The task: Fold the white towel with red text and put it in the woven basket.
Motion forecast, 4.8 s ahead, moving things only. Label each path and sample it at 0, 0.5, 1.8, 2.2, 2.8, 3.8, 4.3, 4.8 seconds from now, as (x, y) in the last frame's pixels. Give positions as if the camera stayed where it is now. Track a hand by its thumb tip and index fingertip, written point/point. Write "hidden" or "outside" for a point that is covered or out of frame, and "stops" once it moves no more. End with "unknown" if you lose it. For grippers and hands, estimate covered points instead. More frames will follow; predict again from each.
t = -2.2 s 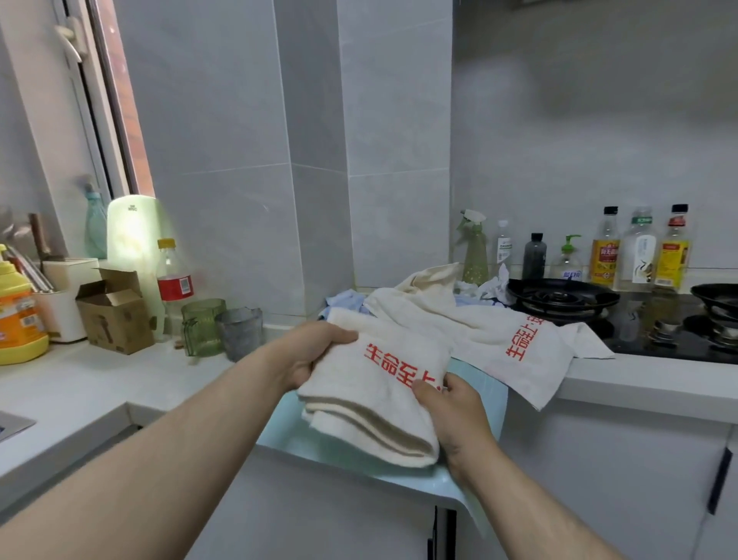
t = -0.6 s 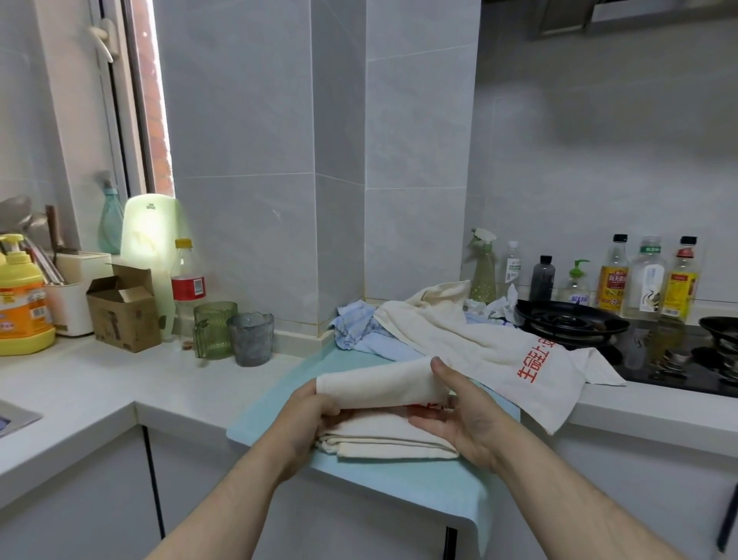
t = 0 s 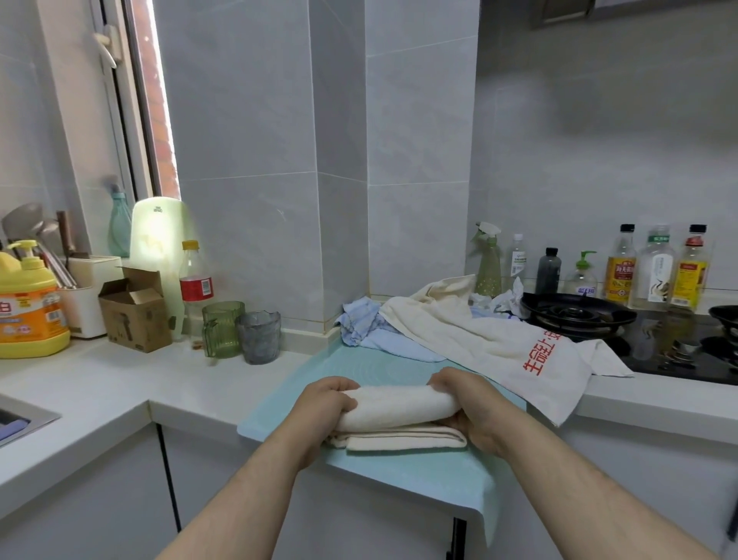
left hand: (349, 401)/(363, 392) (350, 411)/(361, 392) (358, 387)/(359, 355) (365, 416)/(363, 384) (360, 410)/(363, 380) (357, 404)/(356, 373) stops
right hand: (430, 385)/(426, 389) (436, 415)/(429, 396) (445, 405)/(431, 393) (442, 412)/(427, 387) (437, 413)/(427, 383) (433, 408)/(427, 380) stops

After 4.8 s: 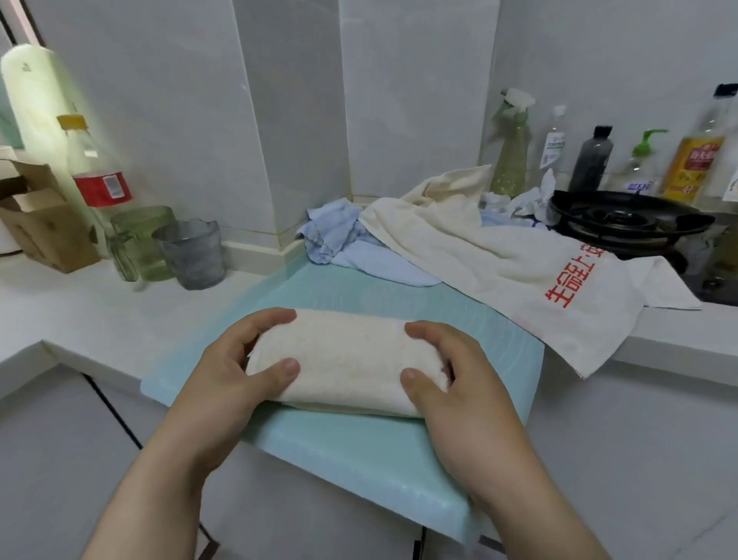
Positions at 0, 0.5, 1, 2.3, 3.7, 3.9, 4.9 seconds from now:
white towel with red text: (348, 361) (343, 348) (392, 308) hidden hidden hidden outside
left hand: (303, 363)/(295, 318) (302, 366)/(292, 312) (315, 321)/(318, 268) unknown
right hand: (405, 371)/(401, 334) (395, 376)/(392, 324) (477, 332)/(490, 257) unknown

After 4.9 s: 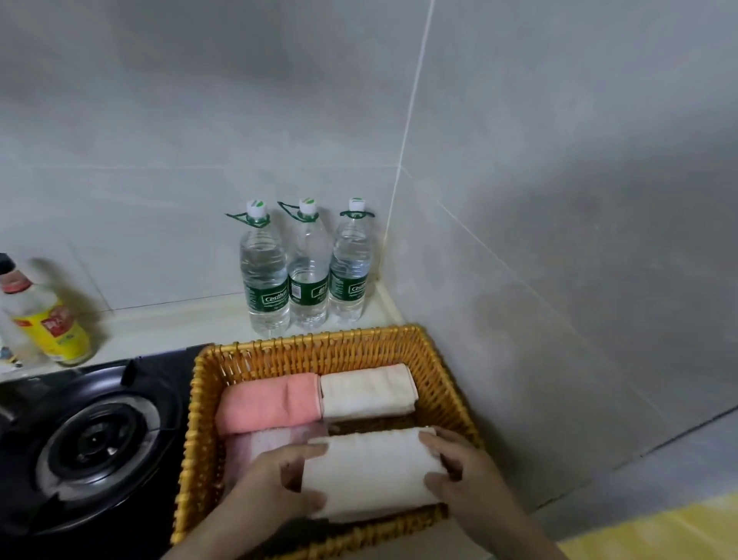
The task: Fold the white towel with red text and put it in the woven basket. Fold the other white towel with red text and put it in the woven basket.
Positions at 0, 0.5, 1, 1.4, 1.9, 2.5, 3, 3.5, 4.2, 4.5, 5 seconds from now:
white towel with red text: (372, 473) (389, 439) (376, 447) (374, 440) (369, 440) (360, 448) (364, 437) (383, 440) stops
left hand: (322, 513)/(326, 458) (354, 463)/(349, 423) (350, 455)/(347, 420) (349, 452)/(346, 412) (358, 449)/(331, 408) (362, 455)/(331, 414) (354, 425)/(340, 368) (286, 452)/(276, 402) outside unknown
right hand: (424, 477)/(410, 436) (432, 432)/(423, 399) (416, 425)/(411, 402) (409, 420)/(399, 399) (383, 404)/(386, 370) (374, 436)/(384, 388) (380, 413)/(377, 380) (363, 399)/(351, 366) outside outside unknown

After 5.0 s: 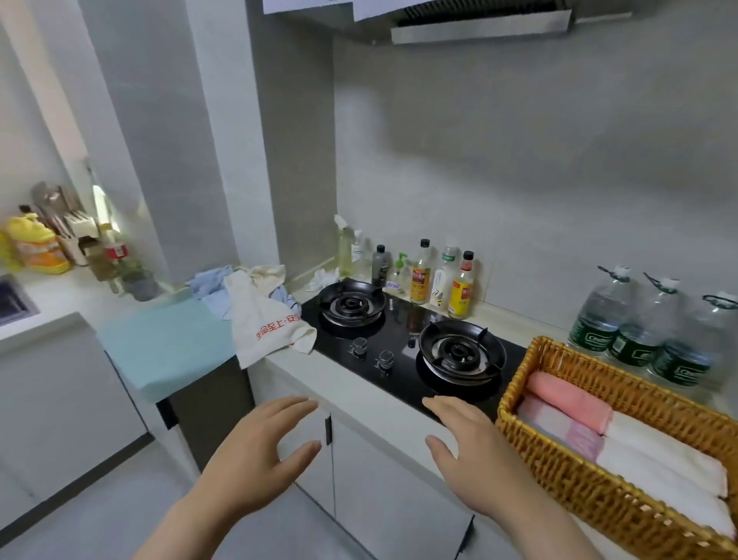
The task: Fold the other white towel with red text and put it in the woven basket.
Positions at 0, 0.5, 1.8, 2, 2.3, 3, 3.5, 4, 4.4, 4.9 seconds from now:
white towel with red text and stripe: (261, 314) (261, 314) (261, 314) (261, 314) (261, 314) (261, 314) (268, 313) (267, 313) (218, 319) (194, 335)
left hand: (323, 444)/(321, 396) (122, 414)/(132, 377) (93, 323)/(112, 317) (102, 315)/(119, 311) (119, 302)/(137, 301) (144, 301)/(168, 304) (170, 335)/(176, 335) (173, 333)/(186, 329) (167, 328)/(171, 331) (142, 337)/(155, 329)
right hand: (427, 428)/(420, 386) (251, 388)/(254, 354) (190, 325)/(194, 307) (199, 319)/(205, 305) (205, 313)/(213, 301) (201, 316)/(213, 310) (233, 343)/(242, 335) (238, 332)/(238, 339) (182, 334)/(180, 339) (140, 374)/(140, 370)

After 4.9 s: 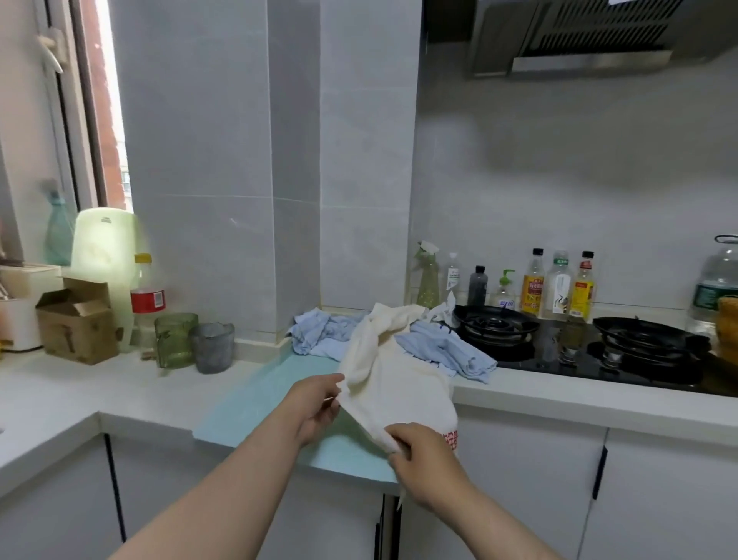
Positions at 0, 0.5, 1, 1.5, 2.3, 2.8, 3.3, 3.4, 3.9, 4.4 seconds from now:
white towel with red text and stripe: (394, 381) (398, 373) (390, 385) (392, 421) (372, 442) (350, 439) (350, 428) stops
left hand: (336, 397)/(346, 381) (337, 393)/(344, 370) (330, 368)/(339, 366) (317, 398)/(334, 388) (315, 427)/(325, 422) (328, 386)/(332, 392) (331, 354)/(319, 356) (333, 361)/(324, 354) (326, 367)/(334, 355) (338, 355)/(341, 361)
right hand: (391, 452)/(380, 448) (455, 404)/(449, 405) (505, 470)/(443, 427) (451, 389)/(446, 408) (408, 394)/(413, 416) (349, 387)/(362, 404) (350, 387)/(364, 402) (351, 389)/(353, 401) (356, 350)/(350, 351) (351, 354)/(347, 358)

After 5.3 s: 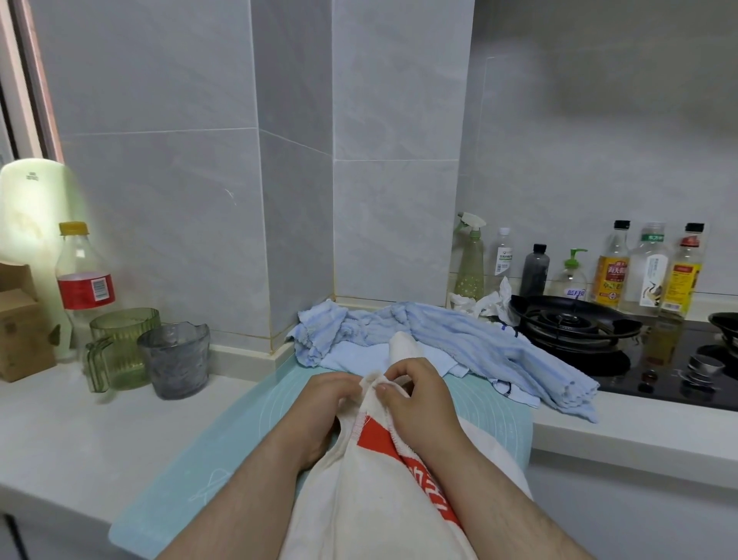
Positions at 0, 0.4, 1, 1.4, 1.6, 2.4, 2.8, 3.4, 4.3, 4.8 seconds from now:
white towel with red text and stripe: (381, 485) (382, 481) (464, 399) (543, 326) (552, 284) (525, 247) (538, 242) (435, 316) (380, 435) (389, 497)
left hand: (358, 402)/(370, 401) (395, 408)/(376, 365) (323, 401)/(326, 413) (269, 288)/(270, 306) (258, 184)/(288, 195) outside outside (149, 33)/(150, 54) (251, 318)/(255, 316) (205, 435)/(225, 431)
right hand: (381, 382)/(384, 380) (396, 371)/(387, 361) (534, 171)/(523, 163) outside outside outside outside (729, 42)/(718, 39) (493, 317)/(487, 307) (560, 453)/(546, 435)

